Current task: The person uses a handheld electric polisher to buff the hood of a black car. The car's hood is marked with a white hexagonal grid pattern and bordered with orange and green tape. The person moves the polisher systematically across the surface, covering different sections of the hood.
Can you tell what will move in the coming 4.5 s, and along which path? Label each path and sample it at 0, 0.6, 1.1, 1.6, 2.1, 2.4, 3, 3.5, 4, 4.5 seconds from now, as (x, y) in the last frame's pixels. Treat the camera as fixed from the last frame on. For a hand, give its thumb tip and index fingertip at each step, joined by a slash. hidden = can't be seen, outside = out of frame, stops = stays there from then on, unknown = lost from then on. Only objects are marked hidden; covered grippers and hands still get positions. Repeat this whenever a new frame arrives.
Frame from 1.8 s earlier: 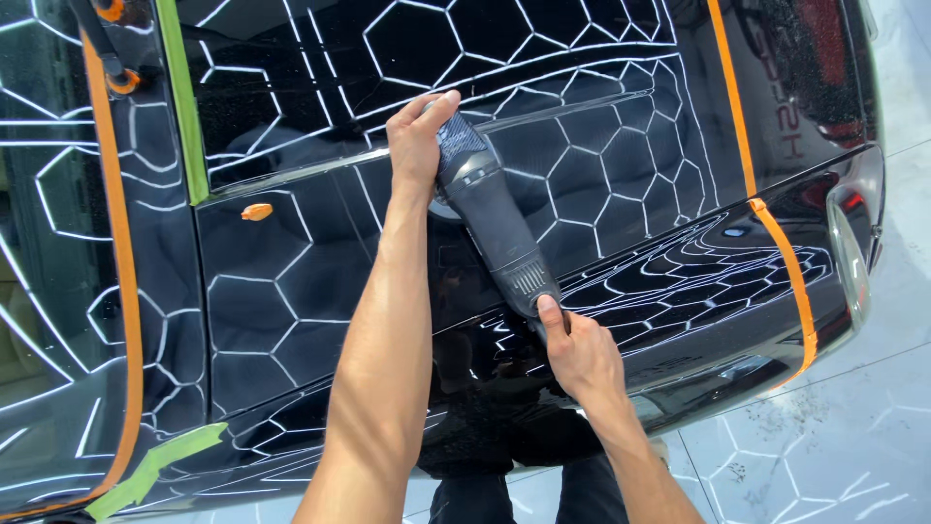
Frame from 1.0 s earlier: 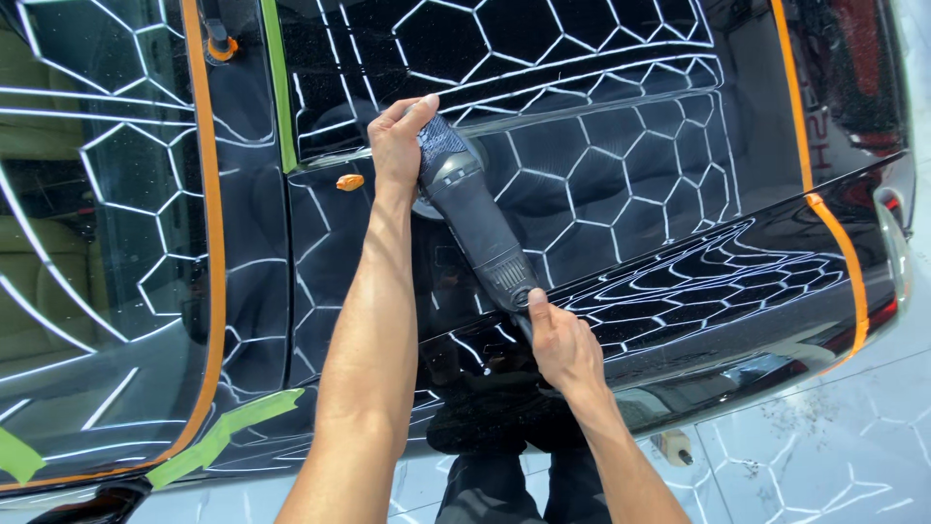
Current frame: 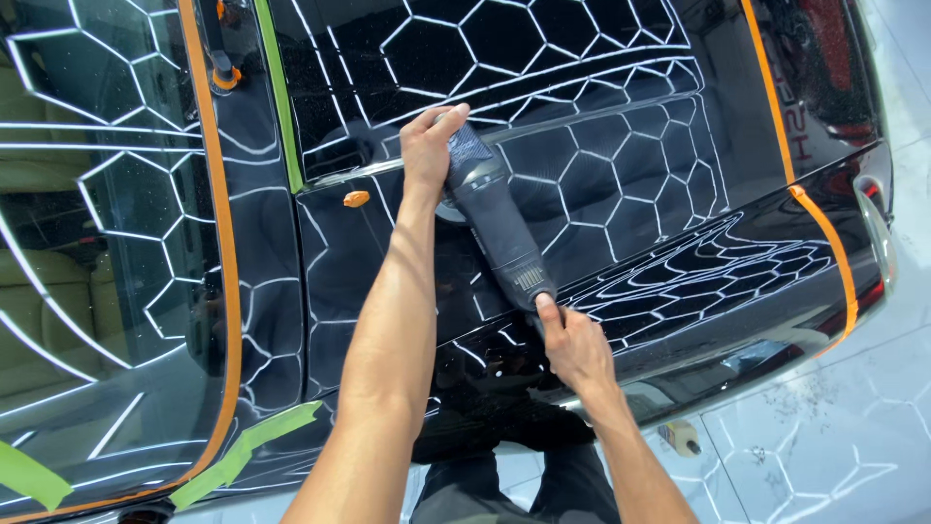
dark gray electric polisher: (496, 223) (475, 244) (482, 220) (482, 224) (442, 242) (485, 234) (556, 234) (462, 263) (369, 295) (317, 266)
left hand: (471, 111)/(465, 109) (444, 133)/(448, 138) (461, 111)/(456, 111) (459, 117)/(456, 111) (394, 134)/(401, 137) (445, 123)/(448, 127) (541, 116)/(541, 128) (432, 155)/(428, 150) (322, 200)/(318, 195) (256, 165)/(258, 165)
right hand: (543, 296)/(546, 340) (520, 323)/(523, 366) (525, 296)/(533, 342) (525, 303)/(533, 357) (499, 314)/(523, 358) (533, 310)/(545, 357) (593, 309)/(584, 361) (507, 338)/(517, 390) (428, 368)/(449, 395) (384, 332)/(414, 366)

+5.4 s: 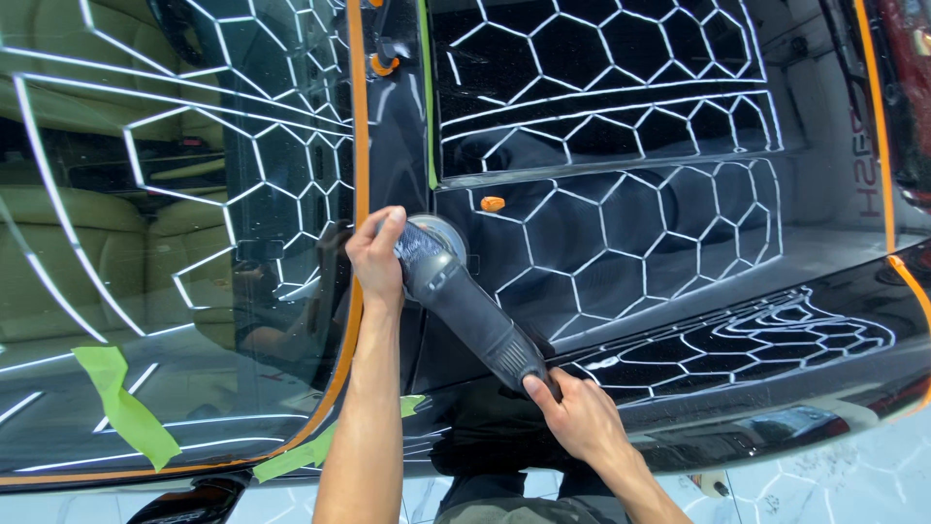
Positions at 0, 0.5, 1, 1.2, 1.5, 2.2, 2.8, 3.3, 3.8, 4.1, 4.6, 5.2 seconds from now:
dark gray electric polisher: (465, 307) (454, 260) (464, 186) (468, 163) (452, 138) (444, 128) (446, 137) (452, 151) (455, 165) (450, 176) (452, 189) (450, 206)
left hand: (402, 211)/(410, 212) (389, 168)/(396, 170) (402, 89)/(400, 90) (409, 65)/(406, 69) (380, 36)/(386, 40) (375, 27)/(382, 38) (372, 40)/(383, 49) (376, 52)/(387, 62) (372, 69)/(384, 77) (372, 78)/(376, 85) (373, 94)/(375, 98) (369, 117)/(371, 119)
right hand: (529, 377)/(544, 403) (524, 329)/(539, 351) (528, 248)/(551, 285) (529, 225)/(558, 271) (516, 192)/(546, 239) (508, 186)/(541, 231) (513, 195)/(544, 237) (516, 209)/(550, 251) (520, 223)/(554, 259) (516, 234)/(542, 252) (520, 245)/(544, 260) (522, 261)/(546, 276)

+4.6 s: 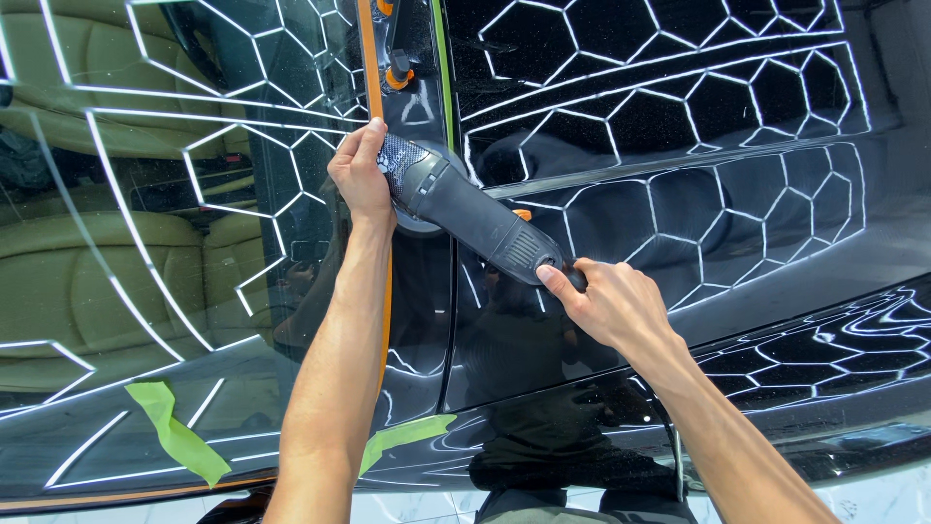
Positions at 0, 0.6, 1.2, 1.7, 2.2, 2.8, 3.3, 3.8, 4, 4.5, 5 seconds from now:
dark gray electric polisher: (470, 213) (469, 230) (474, 271) (473, 228) (464, 165) (464, 136) stops
left hand: (382, 120)/(386, 123) (381, 144)/(383, 144) (386, 194)/(389, 193) (384, 150)/(384, 150) (374, 84)/(377, 87) (368, 44)/(382, 54) stops
right hand: (544, 272)/(575, 280) (548, 289)/(578, 297) (553, 328)/(585, 336) (555, 281)/(584, 290) (543, 216)/(577, 254) (539, 186)/(576, 222) stops

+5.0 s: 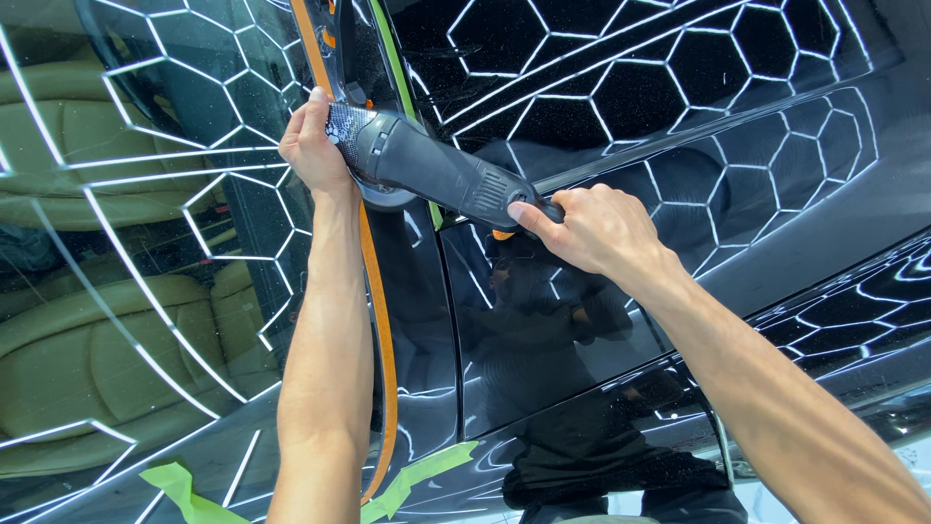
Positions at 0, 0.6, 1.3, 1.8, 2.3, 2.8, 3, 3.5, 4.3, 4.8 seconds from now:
dark gray electric polisher: (431, 167) (431, 168) (433, 175) (442, 192) (457, 246) (470, 298) (478, 321) (498, 387) (504, 462) (521, 449)
left hand: (316, 94)/(337, 102) (316, 94)/(336, 104) (316, 100)/(338, 109) (332, 121)/(342, 127) (347, 179)/(357, 184) (361, 236)/(366, 234) (369, 268)/(368, 265) (374, 348)/(386, 339) (381, 451)/(390, 438) (397, 442)/(407, 431)
right hand: (517, 205)/(568, 239) (517, 208)/(573, 242) (517, 212)/(575, 246) (536, 231)/(579, 262) (544, 288)/(592, 309) (564, 333)/(604, 344) (572, 362)/(606, 352) (599, 417)/(633, 405) (610, 467)/(650, 461) (639, 454)/(677, 448)

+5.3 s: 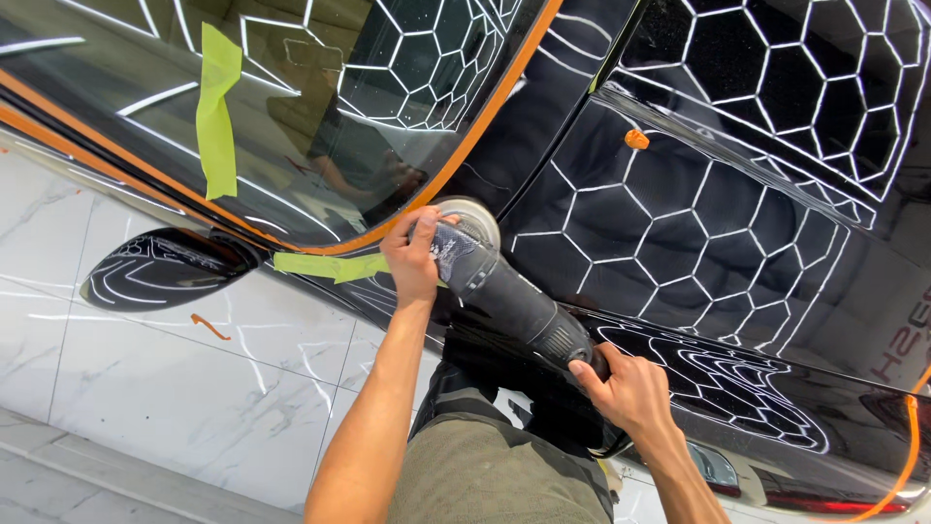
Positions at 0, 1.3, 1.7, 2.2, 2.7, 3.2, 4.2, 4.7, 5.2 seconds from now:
dark gray electric polisher: (511, 300) (581, 321) (522, 302) (567, 308) (511, 303) (573, 314) (482, 307) (493, 310) (576, 316)
left hand: (434, 212)/(444, 216) (524, 230)/(527, 227) (456, 206)/(462, 203) (517, 209)/(521, 208) (450, 200)/(462, 205) (538, 215)/(539, 215) (421, 208)/(429, 209) (432, 211)/(436, 212) (548, 212)/(547, 217)
right hand: (577, 361)/(603, 373) (636, 389)/(655, 402) (578, 373)/(600, 389) (618, 385)/(638, 405) (564, 378)/(585, 398) (616, 397)/(629, 416) (535, 381)/(562, 403) (547, 384)/(571, 406) (620, 399)/(622, 418)

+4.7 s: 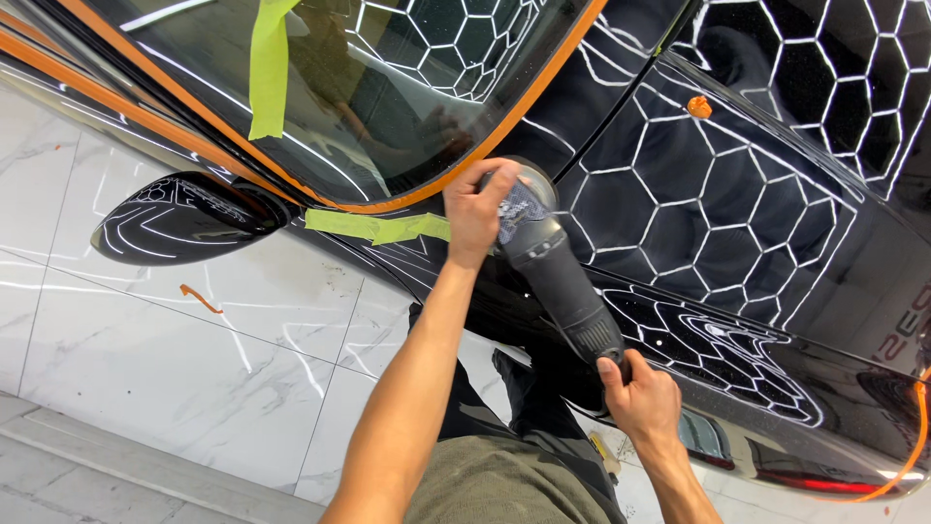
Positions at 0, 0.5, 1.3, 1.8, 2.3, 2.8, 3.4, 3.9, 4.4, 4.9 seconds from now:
dark gray electric polisher: (560, 281) (643, 290) (590, 285) (658, 321) (711, 341) (615, 311) (602, 302) (674, 327) (711, 339) (734, 311)
left hand: (515, 169)/(518, 170) (642, 176)/(637, 181) (581, 171)/(584, 176) (681, 210)/(680, 210) (770, 235)/(755, 237) (633, 198)/(634, 197) (610, 185)/(609, 186) (719, 218)/(716, 219) (784, 241)/(777, 246) (808, 204)/(795, 212)
right hand: (605, 360)/(623, 384) (675, 378)/(668, 398) (613, 374)/(626, 399) (662, 405)/(659, 429) (702, 424)/(678, 451) (621, 401)/(617, 420) (600, 392)/(608, 409) (642, 412)/(650, 439) (669, 425)/(660, 442) (691, 396)/(682, 429)

